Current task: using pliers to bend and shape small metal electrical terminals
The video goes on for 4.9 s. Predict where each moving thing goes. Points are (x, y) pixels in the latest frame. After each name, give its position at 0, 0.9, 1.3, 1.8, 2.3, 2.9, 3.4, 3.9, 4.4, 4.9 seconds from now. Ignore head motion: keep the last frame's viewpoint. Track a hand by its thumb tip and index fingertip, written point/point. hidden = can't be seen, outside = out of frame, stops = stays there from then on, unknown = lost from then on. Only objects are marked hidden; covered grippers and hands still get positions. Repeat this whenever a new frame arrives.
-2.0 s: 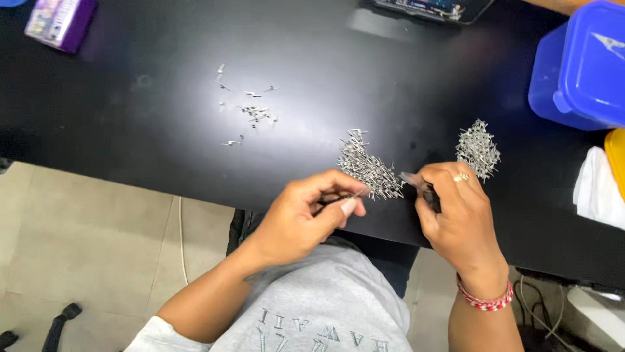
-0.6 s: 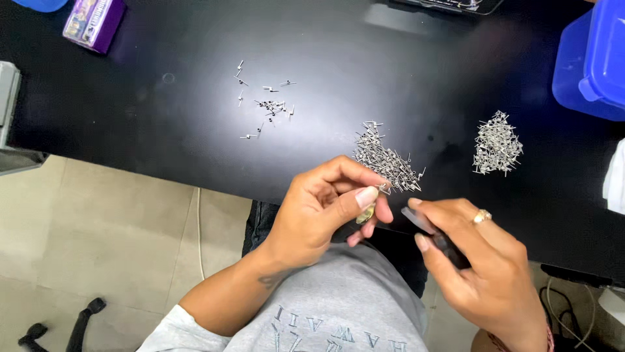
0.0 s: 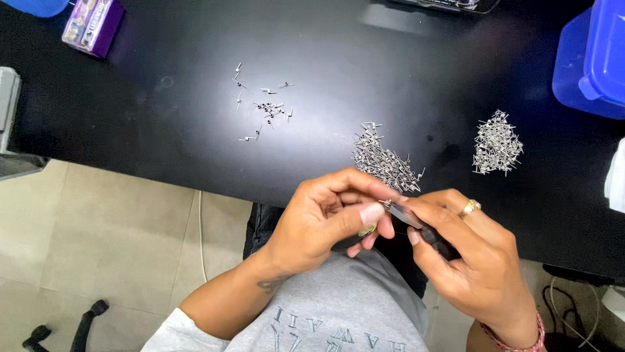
black-handled pliers: (418, 226) (414, 239) (411, 241) (411, 245) (417, 241) (401, 245) (459, 211) (422, 190) (481, 212) (454, 228)
pin tool with brass collet: (367, 227) (360, 226) (340, 222) (345, 235) (349, 225) (329, 232) (277, 183) (266, 153) (372, 220) (369, 212)
small metal spring terminal: (387, 203) (378, 218) (379, 221) (375, 224) (368, 213) (364, 238) hidden hidden hidden hidden
small metal spring terminal: hidden hidden hidden hidden hidden hidden hidden hidden (413, 218) (395, 204)
left hand: (377, 210)/(393, 198) (368, 229)/(366, 224) (372, 218)/(369, 219) (371, 235)/(365, 231) (362, 220)/(366, 206) (357, 239)/(356, 235) (302, 176)/(296, 170) (279, 145)/(278, 136) (397, 222)/(402, 215) (385, 209)/(391, 204)
right hand: (414, 230)/(407, 209) (412, 241)/(398, 217) (411, 241)/(396, 219) (413, 245)/(395, 222) (420, 240)/(406, 219) (405, 241)/(388, 220) (450, 215)/(449, 203) (437, 181)/(416, 182) (428, 219)/(455, 213) (427, 229)/(430, 213)

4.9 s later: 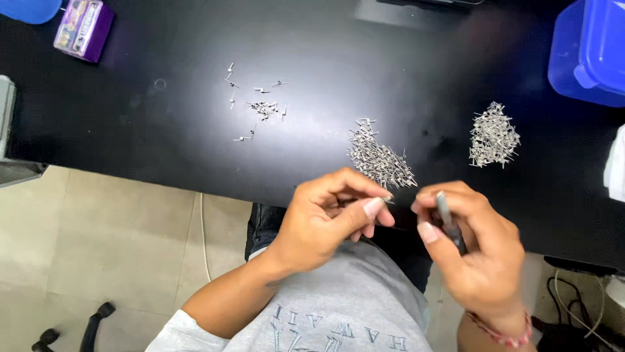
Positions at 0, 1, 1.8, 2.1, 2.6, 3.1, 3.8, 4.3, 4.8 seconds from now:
black-handled pliers: (448, 221) (405, 227) (410, 235) (412, 234) (417, 231) (407, 234) (394, 276) (399, 244) (362, 147)
pin tool with brass collet: (363, 208) (350, 213) (357, 222) (353, 229) (340, 219) (335, 226) (321, 268) (294, 242) (234, 143)
small metal spring terminal: (389, 199) (375, 208) (376, 216) (369, 213) (358, 206) (373, 225) (340, 282) hidden hidden
left hand: (379, 205)/(384, 199) (367, 198)/(366, 206) (367, 226)/(366, 222) (364, 217)/(368, 196) (361, 213)/(358, 173) (364, 226)/(364, 218) (338, 275)/(338, 259) (325, 239)/(327, 238) (255, 126)/(255, 134)
right hand: (421, 223)/(424, 207) (410, 226)/(390, 205) (411, 234)/(397, 214) (415, 233)/(399, 209) (422, 231)/(404, 205) (414, 235)/(397, 209) (407, 264)/(385, 249) (416, 245)/(400, 218) (386, 162)/(369, 149)

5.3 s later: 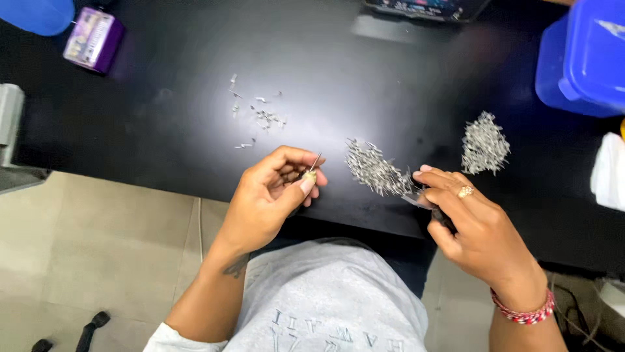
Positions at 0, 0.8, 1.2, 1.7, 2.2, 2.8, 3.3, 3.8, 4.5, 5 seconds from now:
black-handled pliers: (428, 203) (433, 190) (435, 185) (464, 207) (455, 222) (444, 218) (420, 231) (414, 229) (413, 233) (411, 246)
pin tool with brass collet: (308, 176) (341, 198) (335, 203) (382, 225) (383, 229) (379, 227) (358, 230) (365, 235) (351, 212) (356, 249)
small metal spring terminal: hidden hidden hidden (415, 219) (410, 225) (406, 222) (378, 205) (385, 210) (375, 201) (380, 232)
left hand: (310, 180)/(320, 167) (358, 203)/(370, 188) (355, 203)/(367, 189) (402, 225)/(408, 218) (400, 231)/(397, 224) (396, 227)/(399, 216) (366, 209)/(373, 205) (373, 215)/(377, 212) (370, 214)/(373, 198) (369, 244)/(364, 237)
right hand: (440, 212)/(423, 202) (438, 185)/(428, 182) (440, 186)/(429, 182) (426, 217)/(443, 208) (419, 226)/(433, 225) (418, 228)/(420, 212) (417, 228)/(408, 206) (415, 229)/(401, 202) (412, 234)/(402, 212) (413, 243)/(393, 224)

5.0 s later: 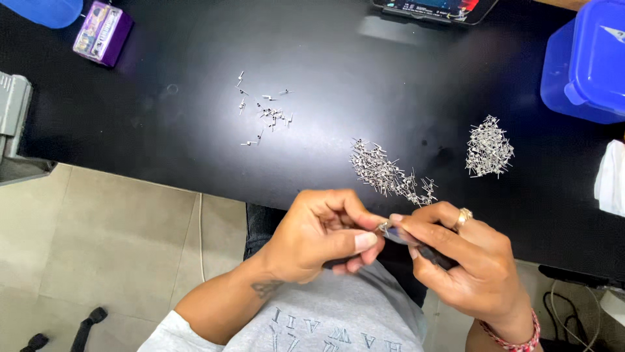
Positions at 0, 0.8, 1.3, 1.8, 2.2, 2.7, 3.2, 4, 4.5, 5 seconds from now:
black-handled pliers: (414, 243) (416, 240) (419, 235) (412, 235) (411, 241) (412, 242) (418, 241) (404, 259) (406, 237) (402, 242)
pin tool with brass collet: (359, 244) (357, 232) (356, 225) (345, 219) (353, 225) (364, 230) (353, 234) (337, 233) (352, 232) (357, 237)
small metal spring terminal: (384, 228) (386, 225) (384, 214) (383, 215) (377, 215) (381, 221) (370, 220) (371, 242) (368, 216) (372, 222)
left hand: (373, 239)/(368, 233) (377, 236)/(375, 230) (374, 230)/(372, 219) (376, 216)/(371, 214) (377, 226)/(370, 210) (373, 236)/(369, 225) (368, 226)/(369, 202) (363, 241)/(360, 238) (355, 218)/(363, 216) (361, 228)/(363, 223)
right hand: (416, 241)/(396, 221) (417, 236)/(400, 220) (419, 235)/(408, 210) (412, 234)/(399, 211) (411, 239)/(397, 214) (415, 240)/(401, 217) (419, 241)/(407, 215) (410, 253)/(390, 231) (414, 239)/(396, 214) (409, 240)/(391, 216)

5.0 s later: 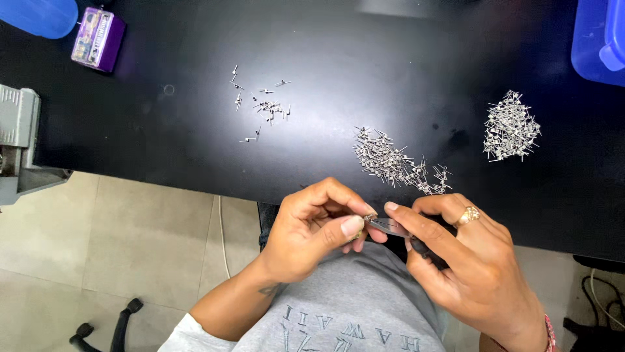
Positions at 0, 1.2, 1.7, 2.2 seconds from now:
black-handled pliers: (406, 236) (495, 206) (462, 201) (466, 201)
pin tool with brass collet: (355, 233) (261, 175) (282, 174) (340, 197)
small metal spring terminal: (370, 217) hidden (310, 116) (310, 116)
left hand: (359, 223)/(362, 217) (283, 166)/(285, 142) (296, 172)/(302, 140) (351, 200)/(367, 178)
right hand: (416, 233)/(393, 209) (484, 206)/(483, 196) (475, 200)/(455, 193) (477, 196)/(461, 191)

